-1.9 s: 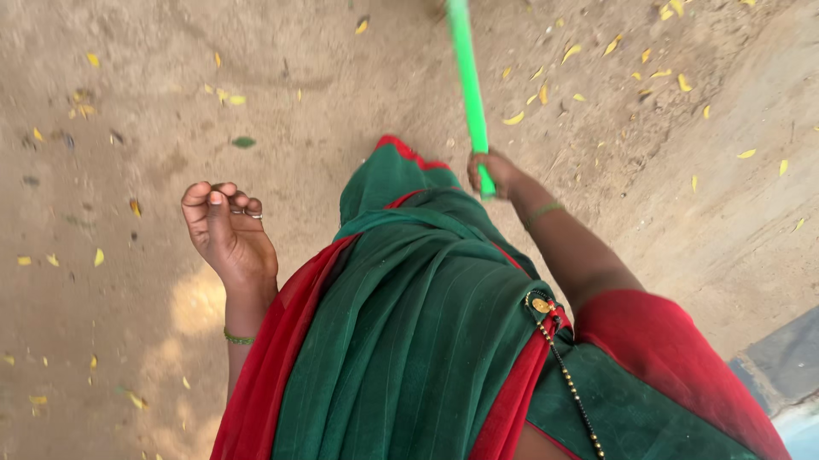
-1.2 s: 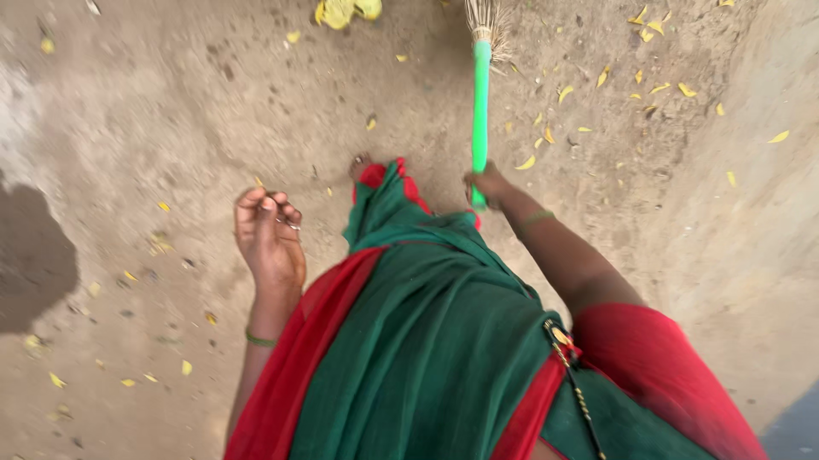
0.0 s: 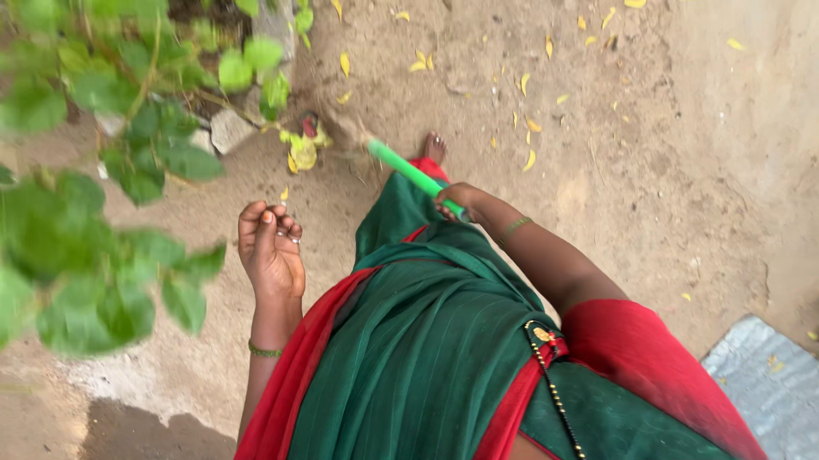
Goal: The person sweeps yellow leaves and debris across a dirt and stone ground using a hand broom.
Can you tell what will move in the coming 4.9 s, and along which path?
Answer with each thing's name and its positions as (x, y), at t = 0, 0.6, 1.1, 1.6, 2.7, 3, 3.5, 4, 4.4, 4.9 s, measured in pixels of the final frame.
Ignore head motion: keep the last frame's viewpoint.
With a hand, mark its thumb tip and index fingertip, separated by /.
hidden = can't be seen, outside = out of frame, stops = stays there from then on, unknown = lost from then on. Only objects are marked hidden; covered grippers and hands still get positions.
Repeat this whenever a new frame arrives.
straw hand broom with green handle: (386, 155) (374, 28) outside (427, 11) (558, 17) (571, 173) (528, 80) (580, 45) (622, 128) outside
left hand: (269, 215)/(261, 207) (287, 64)/(279, 53) (280, 17)/(273, 6) outside outside outside outside outside outside outside
right hand: (435, 198)/(435, 204) (411, 123)/(414, 127) (423, 83)/(424, 76) (441, 42)/(436, 48) (542, 175)/(558, 167) (523, 274)/(525, 281) (475, 108)/(480, 125) (520, 149)/(523, 169) (585, 155)/(582, 165) (633, 19)/(637, 28)

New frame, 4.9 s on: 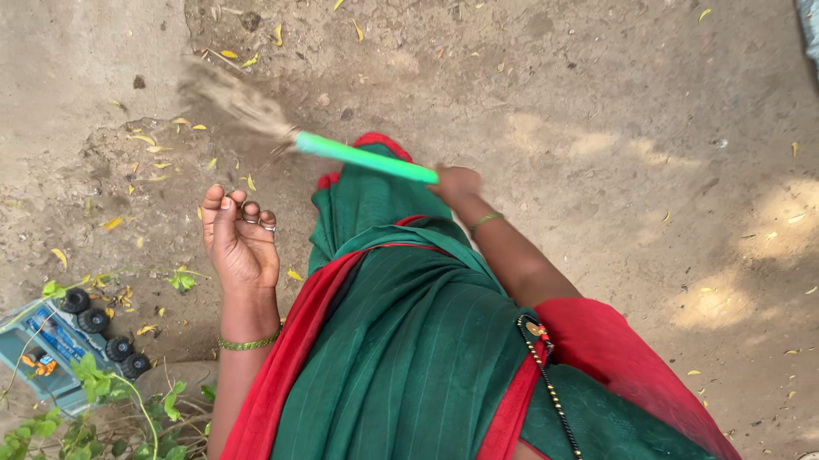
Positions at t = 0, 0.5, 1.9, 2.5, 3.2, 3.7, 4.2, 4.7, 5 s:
straw hand broom with green handle: (317, 146) (546, 74) (346, 18) outside outside outside outside outside outside
left hand: (226, 201)/(216, 193) (149, 84)/(140, 73) outside outside outside outside outside outside outside
right hand: (431, 188)/(438, 176) (560, 140)/(572, 136) (401, 79)/(411, 77) outside outside outside outside outside outside

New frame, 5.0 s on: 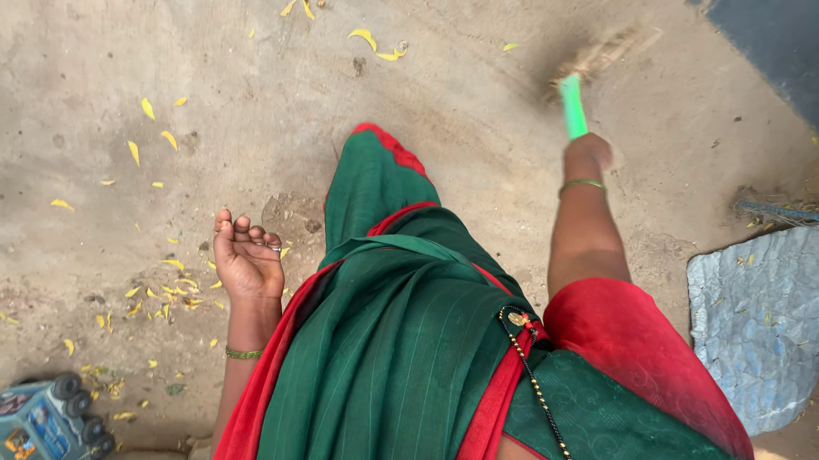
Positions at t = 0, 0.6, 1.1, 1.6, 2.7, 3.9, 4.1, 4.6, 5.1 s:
straw hand broom with green handle: (572, 93) (272, 86) outside (77, 60) outside outside outside outside outside
left hand: (225, 224)/(224, 215) (191, 179)/(189, 169) (23, 136)/(24, 126) outside outside outside outside outside outside
right hand: (578, 150)/(585, 154) (414, 127)/(423, 111) (431, 1)/(439, 15) (227, 65)/(237, 42) outside outside outside outside outside

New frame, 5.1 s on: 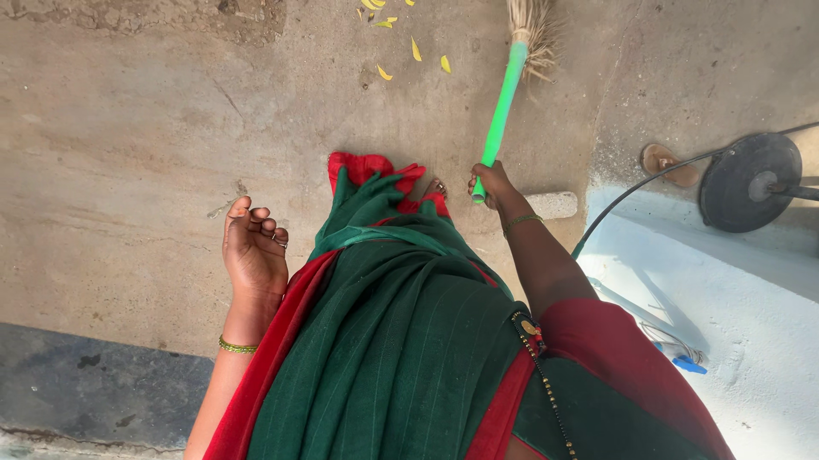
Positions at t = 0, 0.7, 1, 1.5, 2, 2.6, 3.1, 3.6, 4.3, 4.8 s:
straw hand broom with green handle: (513, 70) (340, 86) (445, 0) (230, 0) outside outside outside outside outside outside
left hand: (241, 211)/(245, 201) (88, 44)/(94, 37) (51, 40)/(59, 33) outside outside outside outside outside outside outside
right hand: (473, 167)/(477, 168) (382, 116)/(375, 126) (392, 108)/(400, 110) (287, 50)/(286, 61) (459, 67)/(472, 61) (473, 48)/(475, 57) (379, 2)/(375, 10) outside outside outside

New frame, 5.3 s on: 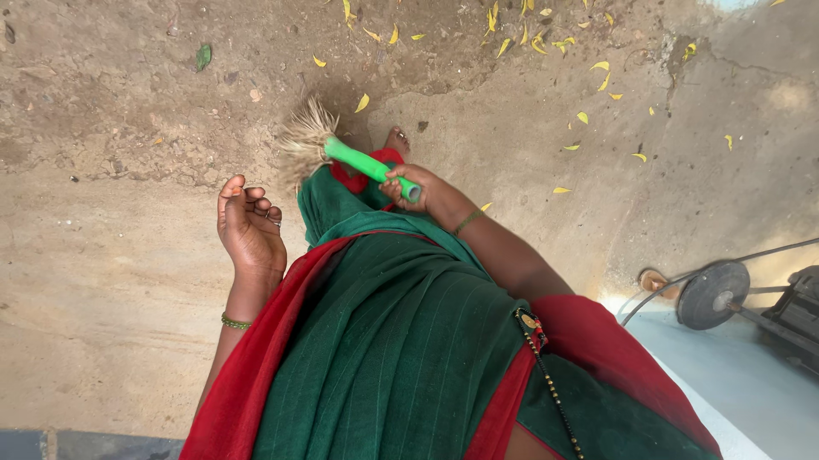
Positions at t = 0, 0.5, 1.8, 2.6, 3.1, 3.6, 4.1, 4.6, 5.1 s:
straw hand broom with green handle: (339, 151) (444, 38) (175, 24) outside (516, 32) (412, 85) (600, 37) outside outside
left hand: (237, 188)/(239, 179) (246, 115)/(249, 107) outside outside outside outside outside outside outside
right hand: (388, 174)/(385, 183) (459, 177)/(466, 163) (218, 75)/(219, 81) (292, 75)/(284, 80) (455, 93)/(460, 99) (422, 135)/(415, 138) (506, 100)/(512, 103) outside (577, 10)/(576, 16)

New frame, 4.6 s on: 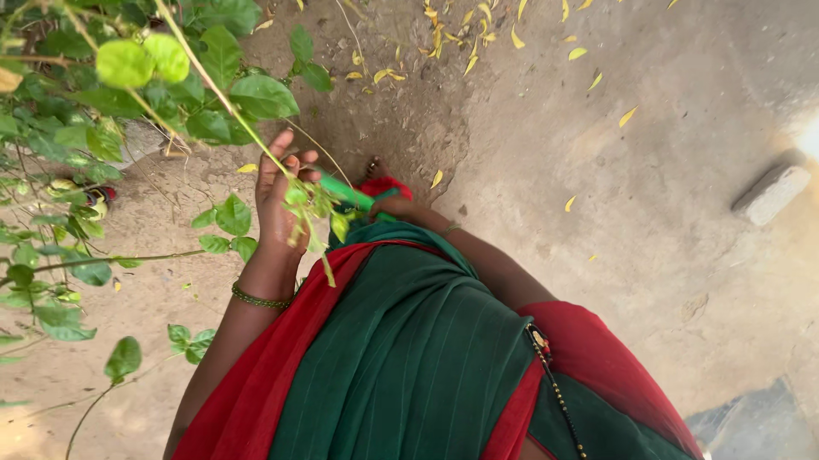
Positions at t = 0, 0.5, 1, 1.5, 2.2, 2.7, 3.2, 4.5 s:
straw hand broom with green handle: (335, 188) (492, 37) (305, 121) (322, 19) (414, 24) (405, 4) (438, 53) (567, 15)
left hand: (293, 158)/(289, 133) (275, 130)/(279, 125) (256, 161)/(258, 155) (248, 156)/(246, 148) (252, 142)/(260, 134) (284, 140)/(291, 127) (345, 85)/(350, 69) outside
right hand: (364, 212)/(362, 216) (473, 157)/(477, 145) (323, 145)/(314, 139) (298, 127)/(299, 133) (374, 159)/(375, 164) (415, 38)/(413, 43) (458, 164)/(454, 164) (549, 111)/(560, 111)

